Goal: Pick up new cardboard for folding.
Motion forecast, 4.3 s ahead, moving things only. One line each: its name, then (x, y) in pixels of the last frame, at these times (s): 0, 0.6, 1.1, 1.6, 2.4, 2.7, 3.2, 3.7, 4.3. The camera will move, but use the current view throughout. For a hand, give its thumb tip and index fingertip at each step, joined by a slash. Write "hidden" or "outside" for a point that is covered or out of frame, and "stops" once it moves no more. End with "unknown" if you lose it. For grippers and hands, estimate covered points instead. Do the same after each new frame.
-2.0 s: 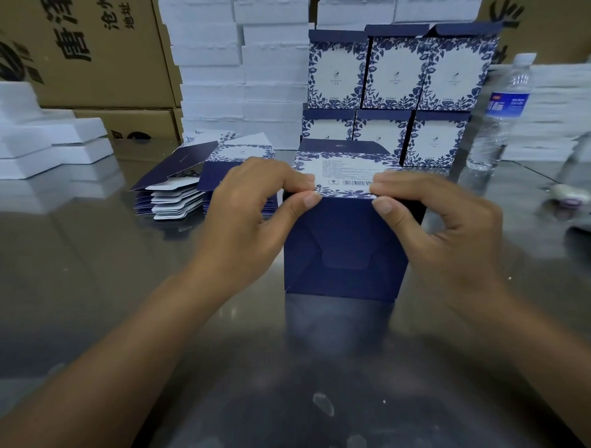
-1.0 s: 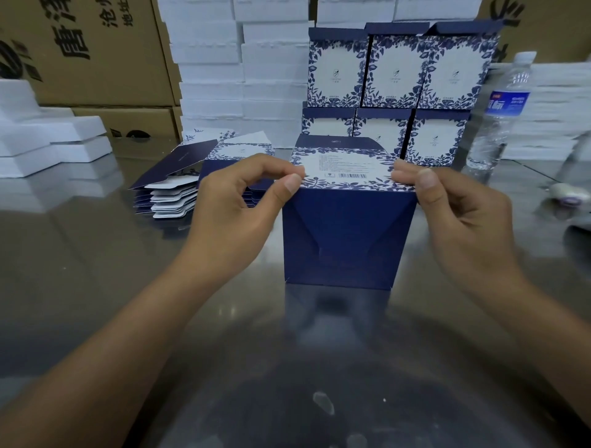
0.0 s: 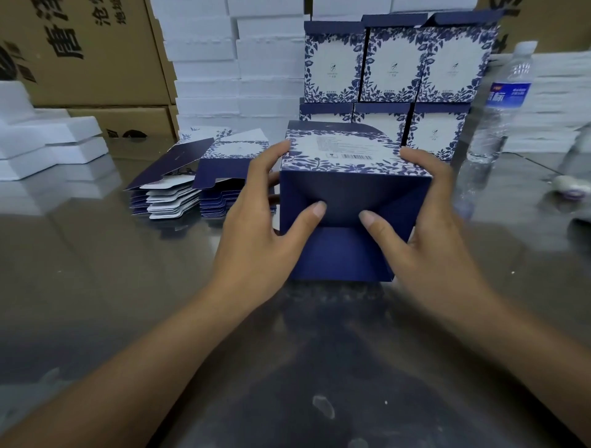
navy and white floral cardboard box: (349, 199) (350, 193) (350, 185) (304, 177) (327, 175) (387, 160) (399, 132) (374, 152) (390, 169)
left hand: (321, 204)/(293, 141) (321, 205)/(295, 136) (307, 181)/(284, 123) (239, 160)/(267, 156) (246, 177)/(249, 182) (269, 159)/(251, 133) (351, 233)/(332, 133) (351, 253)/(284, 98) (329, 236)/(396, 177)
right hand: (366, 214)/(396, 157) (364, 214)/(403, 154) (364, 210)/(413, 134) (369, 197)/(375, 164) (390, 178)/(410, 152) (418, 148)/(482, 127) (370, 212)/(351, 181) (332, 247)/(330, 216) (311, 270)/(347, 269)

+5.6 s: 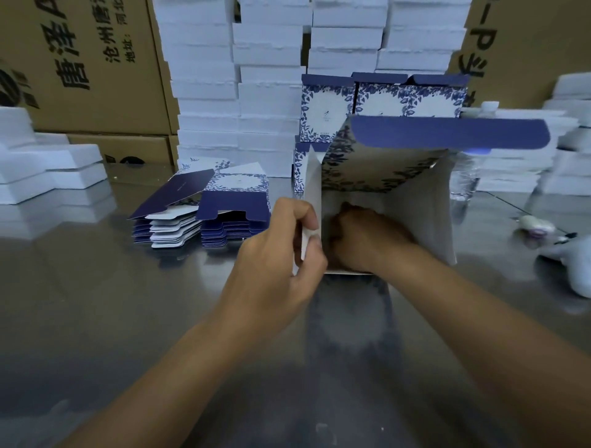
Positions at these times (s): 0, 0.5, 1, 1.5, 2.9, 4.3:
navy and white floral cardboard box: (380, 205) (378, 214) (341, 198) (355, 211) (356, 260) (358, 258)
left hand: (321, 239)/(318, 228) (326, 243)/(326, 231) (271, 201)/(273, 190) (289, 198)/(297, 163) (321, 213)/(294, 138) (309, 213)/(312, 231)
right hand: (327, 233)/(331, 228) (333, 244)/(341, 244) (308, 235)/(316, 238) (366, 230)/(364, 238) (353, 240)/(348, 210) (371, 225)/(386, 263)

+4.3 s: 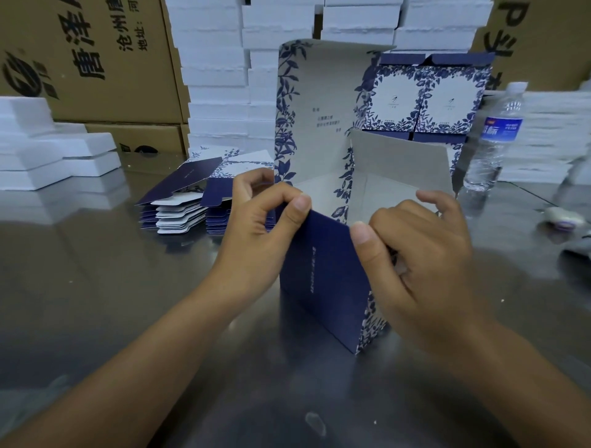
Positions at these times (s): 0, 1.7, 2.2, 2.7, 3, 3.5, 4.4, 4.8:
navy and white floral cardboard box: (356, 245) (317, 259) (344, 264) (360, 271) (379, 277) (391, 286) (374, 278) (355, 281)
right hand: (369, 209)/(384, 251) (376, 196)/(365, 224) (391, 227)/(407, 255) (402, 219)/(394, 242) (411, 208)/(412, 224) (424, 202)/(421, 218) (426, 175)/(404, 176) (397, 167)/(376, 195)

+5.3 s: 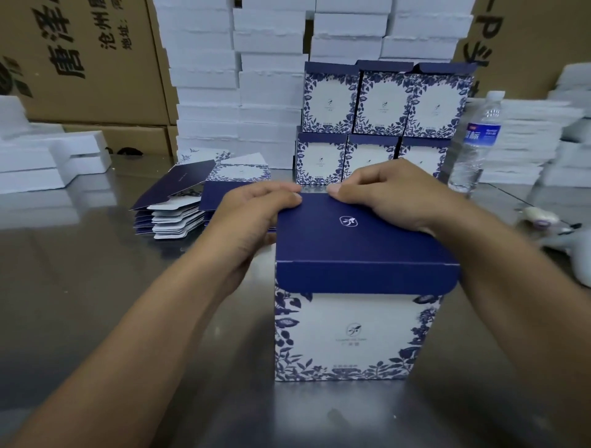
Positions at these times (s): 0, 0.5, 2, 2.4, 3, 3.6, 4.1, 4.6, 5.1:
navy and white floral cardboard box: (358, 279) (353, 281) (348, 285) (352, 287) (360, 263) (337, 243) (332, 240) (335, 236) (332, 234)
left hand: (301, 198)/(309, 193) (324, 194)/(324, 206) (299, 179)/(296, 192) (294, 176)/(283, 204) (326, 173)/(344, 186) (330, 202)/(334, 197) (334, 201)/(337, 199) (300, 188)/(307, 191) (291, 192)/(296, 185)
right hand: (321, 182)/(329, 202) (328, 186)/(336, 202) (378, 186)/(366, 215) (382, 184)/(373, 210) (419, 180)/(425, 204) (359, 203)/(352, 198) (348, 203)/(344, 203) (363, 198)/(360, 197) (374, 194)/(374, 194)

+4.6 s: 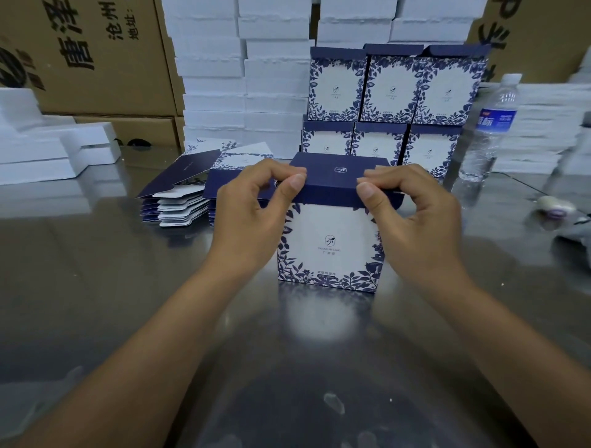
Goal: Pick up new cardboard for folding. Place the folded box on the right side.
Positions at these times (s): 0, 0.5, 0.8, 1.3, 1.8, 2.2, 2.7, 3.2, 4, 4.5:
navy and white floral cardboard box: (334, 222) (332, 219) (332, 219) (388, 202) (444, 167) (440, 161) (447, 159) stops
flat navy and white floral box blank: (213, 166) (213, 166) (213, 166) (213, 166) (213, 166) (213, 166) (213, 166) (223, 157) (335, 181) (351, 197)
left hand: (299, 173)/(305, 175) (290, 177)/(294, 168) (287, 174)/(295, 170) (337, 204)/(342, 192) (333, 234)/(341, 233) (337, 235)/(343, 235) (327, 220)/(330, 234) (324, 219)/(324, 233) (239, 197)/(273, 206) (274, 204)/(292, 229)
right hand: (362, 183)/(360, 182) (373, 178)/(374, 178) (385, 173)/(377, 171) (351, 220)/(388, 168) (423, 174)/(453, 138) (417, 166)/(446, 132) (278, 161)/(277, 185) (283, 155)/(281, 154) (418, 217)/(411, 222) (427, 213)/(414, 237)

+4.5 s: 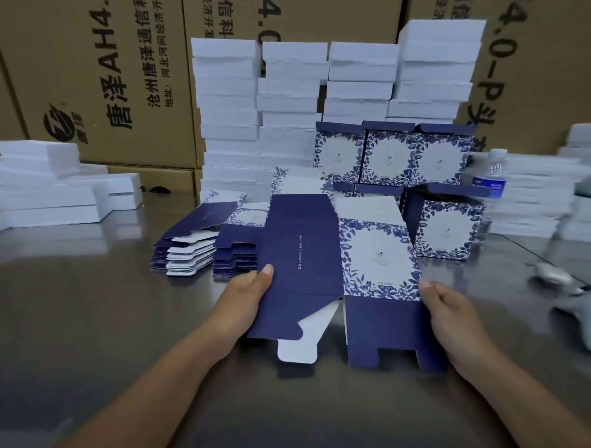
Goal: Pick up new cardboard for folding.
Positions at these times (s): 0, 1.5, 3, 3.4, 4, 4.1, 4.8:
flat navy and white floral box blank: (342, 260) (336, 300) (345, 300) (369, 285) (331, 322) (335, 325) (326, 303)
left hand: (272, 263)/(287, 286) (260, 266)/(283, 283) (244, 242)/(277, 251) (280, 243)/(301, 256) (285, 283)/(264, 263) (289, 283)/(273, 264) (242, 257)/(251, 277)
right hand: (416, 278)/(404, 302) (410, 280)/(399, 298) (395, 285)/(394, 305) unknown

